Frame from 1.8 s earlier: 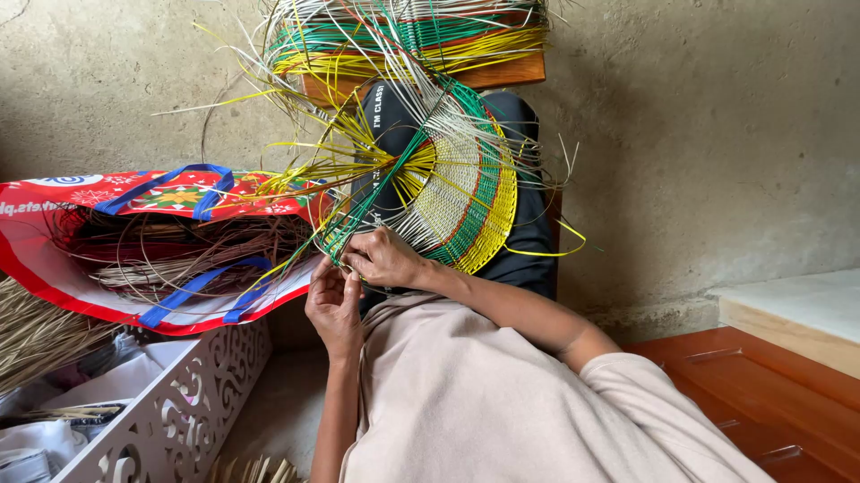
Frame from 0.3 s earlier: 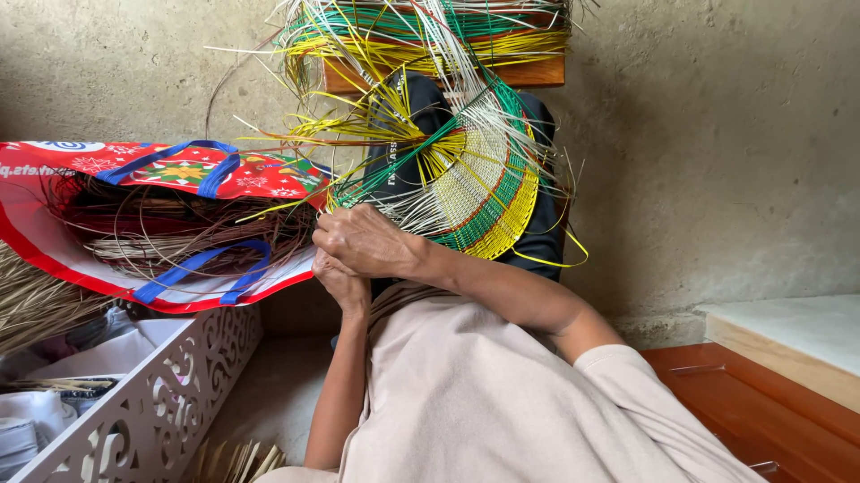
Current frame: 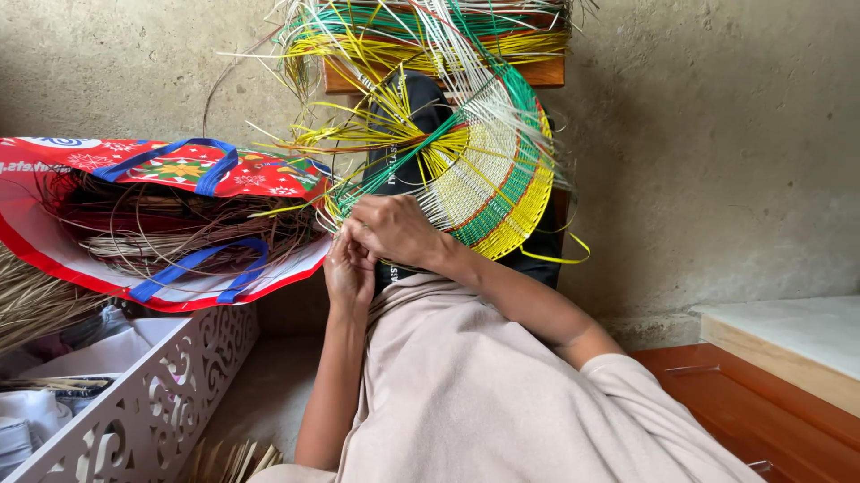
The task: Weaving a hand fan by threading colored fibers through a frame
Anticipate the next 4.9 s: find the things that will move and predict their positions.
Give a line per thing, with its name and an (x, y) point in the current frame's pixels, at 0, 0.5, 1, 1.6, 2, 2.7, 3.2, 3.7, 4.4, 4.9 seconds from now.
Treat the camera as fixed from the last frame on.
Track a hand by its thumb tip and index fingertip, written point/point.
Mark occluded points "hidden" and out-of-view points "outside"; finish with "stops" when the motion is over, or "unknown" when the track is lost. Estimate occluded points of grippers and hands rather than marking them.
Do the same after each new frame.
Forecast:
partly woven yellow, green and white hand fan: (468, 172) (462, 166) (459, 163) (459, 165) (458, 164) (455, 162) (457, 166) (455, 161) (450, 141) (437, 139)
left hand: (345, 229)/(350, 236) (377, 231)/(380, 235) (372, 235)/(371, 218) (379, 229)/(377, 213) (384, 230)/(379, 218) (386, 231)/(377, 219) (380, 232)/(374, 219) (370, 226)/(362, 212) (407, 227)/(395, 210) (400, 225)/(389, 209)
right hand: (350, 224)/(364, 227) (377, 238)/(366, 235) (386, 218)/(388, 221) (383, 215)/(376, 214) (379, 217)/(379, 212) (384, 224)/(389, 223) (376, 225)/(373, 226) (367, 225)/(368, 225) (404, 223)/(414, 230) (398, 230)/(403, 238)

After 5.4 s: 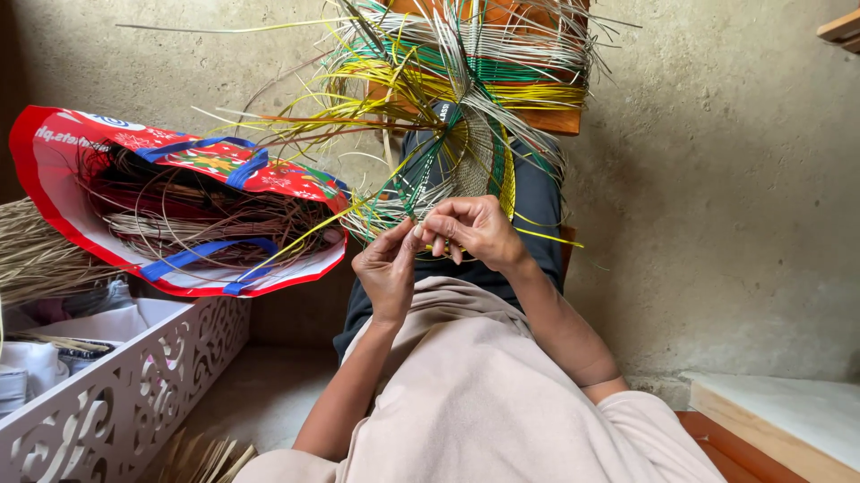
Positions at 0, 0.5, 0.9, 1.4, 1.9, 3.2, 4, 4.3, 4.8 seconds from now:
partly woven yellow, green and white hand fan: (466, 157) (464, 156) (463, 158) (466, 154) (462, 154) (456, 149) stops
left hand: (419, 233)/(409, 219) (419, 233)/(411, 221) (422, 234)/(413, 220) (422, 236)/(412, 220) (425, 235)/(413, 222) (435, 238)/(428, 225) stops
right hand: (429, 220)/(425, 229) (426, 221)/(418, 217) (422, 229)/(417, 224) (415, 234)/(413, 233) (426, 233)/(432, 233) (424, 225)/(433, 228) stops

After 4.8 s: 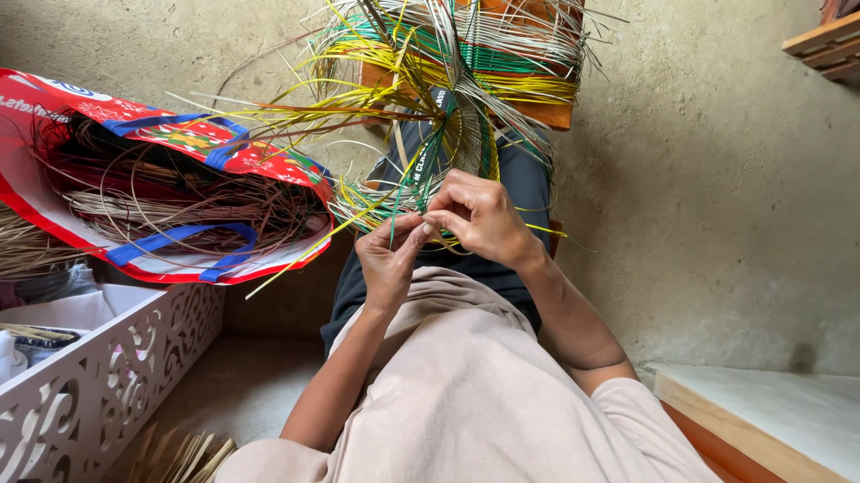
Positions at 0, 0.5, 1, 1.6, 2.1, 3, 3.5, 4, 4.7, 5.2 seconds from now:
partly woven yellow, green and white hand fan: (458, 138) (456, 138) (451, 152) (456, 152) (449, 161) (477, 198) (487, 200) (494, 208) (492, 207) (473, 200)
left hand: (432, 228)/(424, 215) (431, 228)/(424, 217) (409, 233)/(410, 237) (351, 204)/(366, 218) (326, 199)/(343, 214) (365, 191)/(367, 186) (349, 203)/(351, 194) (351, 170)/(344, 156) outside (468, 147)/(469, 140)
right hand: (427, 216)/(430, 217) (408, 219)/(425, 218) (384, 216)/(383, 227) (416, 197)/(415, 190) (535, 132)/(546, 128) (594, 151)/(587, 138) (601, 141)/(597, 121) (585, 156)/(579, 136) (575, 162)/(573, 134) (576, 155)/(570, 135)

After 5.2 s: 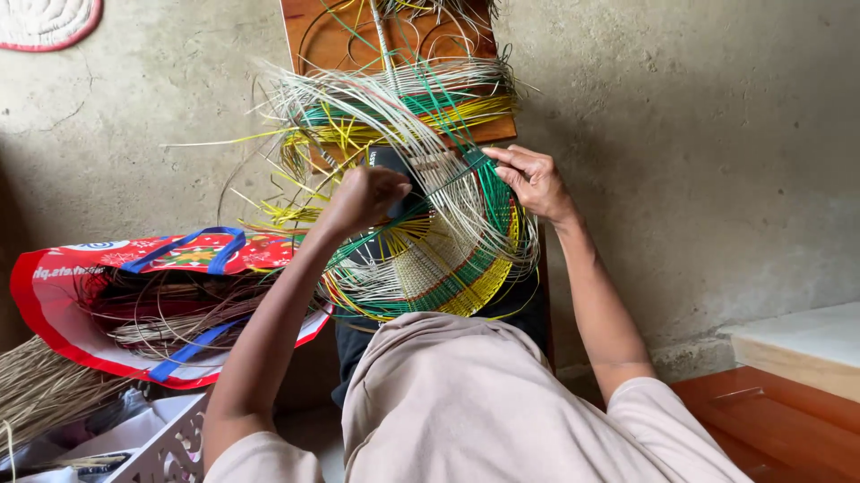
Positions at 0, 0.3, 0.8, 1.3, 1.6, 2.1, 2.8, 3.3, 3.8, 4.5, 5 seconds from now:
left hand: (403, 196)/(404, 188) (412, 195)/(413, 188) (414, 204)/(411, 207) (403, 185)/(402, 187) (404, 192)/(402, 194) (395, 194)/(401, 193) (410, 201)/(415, 191) (415, 203)/(421, 195) (420, 205)/(426, 202) (434, 211)/(437, 201) (438, 209)/(434, 207)
right hand: (494, 170)/(482, 155) (493, 169)/(480, 153) (490, 169)/(478, 152) (492, 169)/(480, 154) (494, 171)/(481, 156) (491, 171)/(478, 156) (491, 170)/(479, 155) (475, 198)/(469, 146) unknown

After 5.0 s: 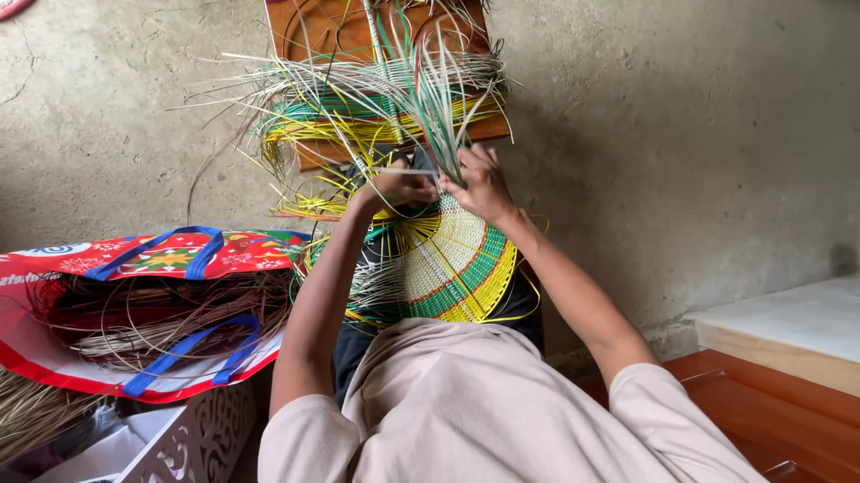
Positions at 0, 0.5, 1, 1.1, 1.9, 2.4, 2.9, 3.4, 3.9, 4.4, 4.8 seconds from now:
left hand: (433, 200)/(429, 198) (429, 189)/(426, 188) (433, 198)/(430, 190) (433, 195)/(430, 190) (445, 195)/(443, 190) (446, 190)/(443, 184) (443, 187)/(439, 174) (441, 182)/(433, 177) (449, 182)/(442, 177) (443, 180)/(438, 172) (447, 175)/(442, 169)
right hand: (438, 179)/(453, 182) (438, 202)/(449, 199) (433, 193)/(446, 190) (445, 196)/(450, 196) (442, 176)/(450, 173) (452, 181)/(463, 181) (439, 194)/(454, 193) (439, 172)/(454, 175) (435, 169)/(451, 171) (454, 175)/(464, 175) (441, 176)/(450, 171)

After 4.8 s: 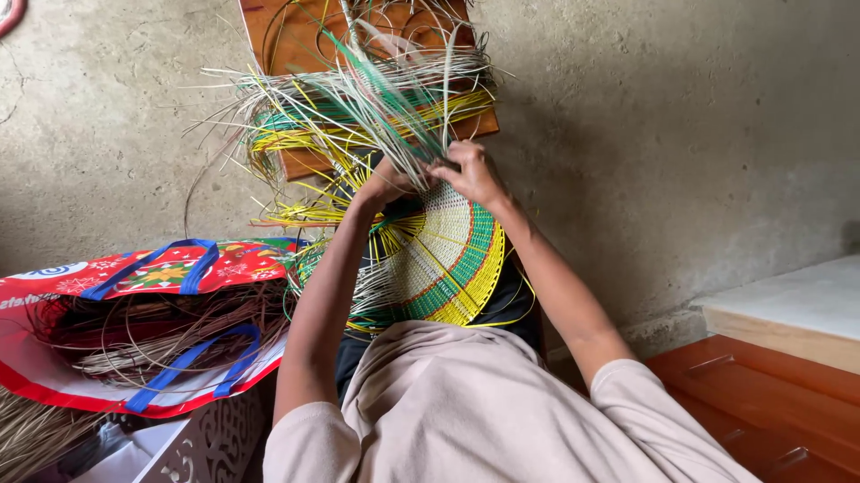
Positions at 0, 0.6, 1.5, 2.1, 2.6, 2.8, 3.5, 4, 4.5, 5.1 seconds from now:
left hand: (434, 173)/(429, 167) (437, 174)/(432, 173) (445, 182)/(443, 178) (448, 184)/(447, 178) (454, 185)/(452, 177) (451, 184)/(449, 176) (454, 178)/(451, 173) (457, 174)/(450, 167) (460, 171)/(453, 165) (450, 171)/(444, 166)
right hand: (427, 174)/(436, 168) (422, 162)/(429, 161) (445, 181)/(455, 180) (448, 169)/(453, 167) (438, 159)/(445, 160) (444, 172)/(451, 172) (452, 172)/(454, 171) (449, 164)/(452, 157) stops

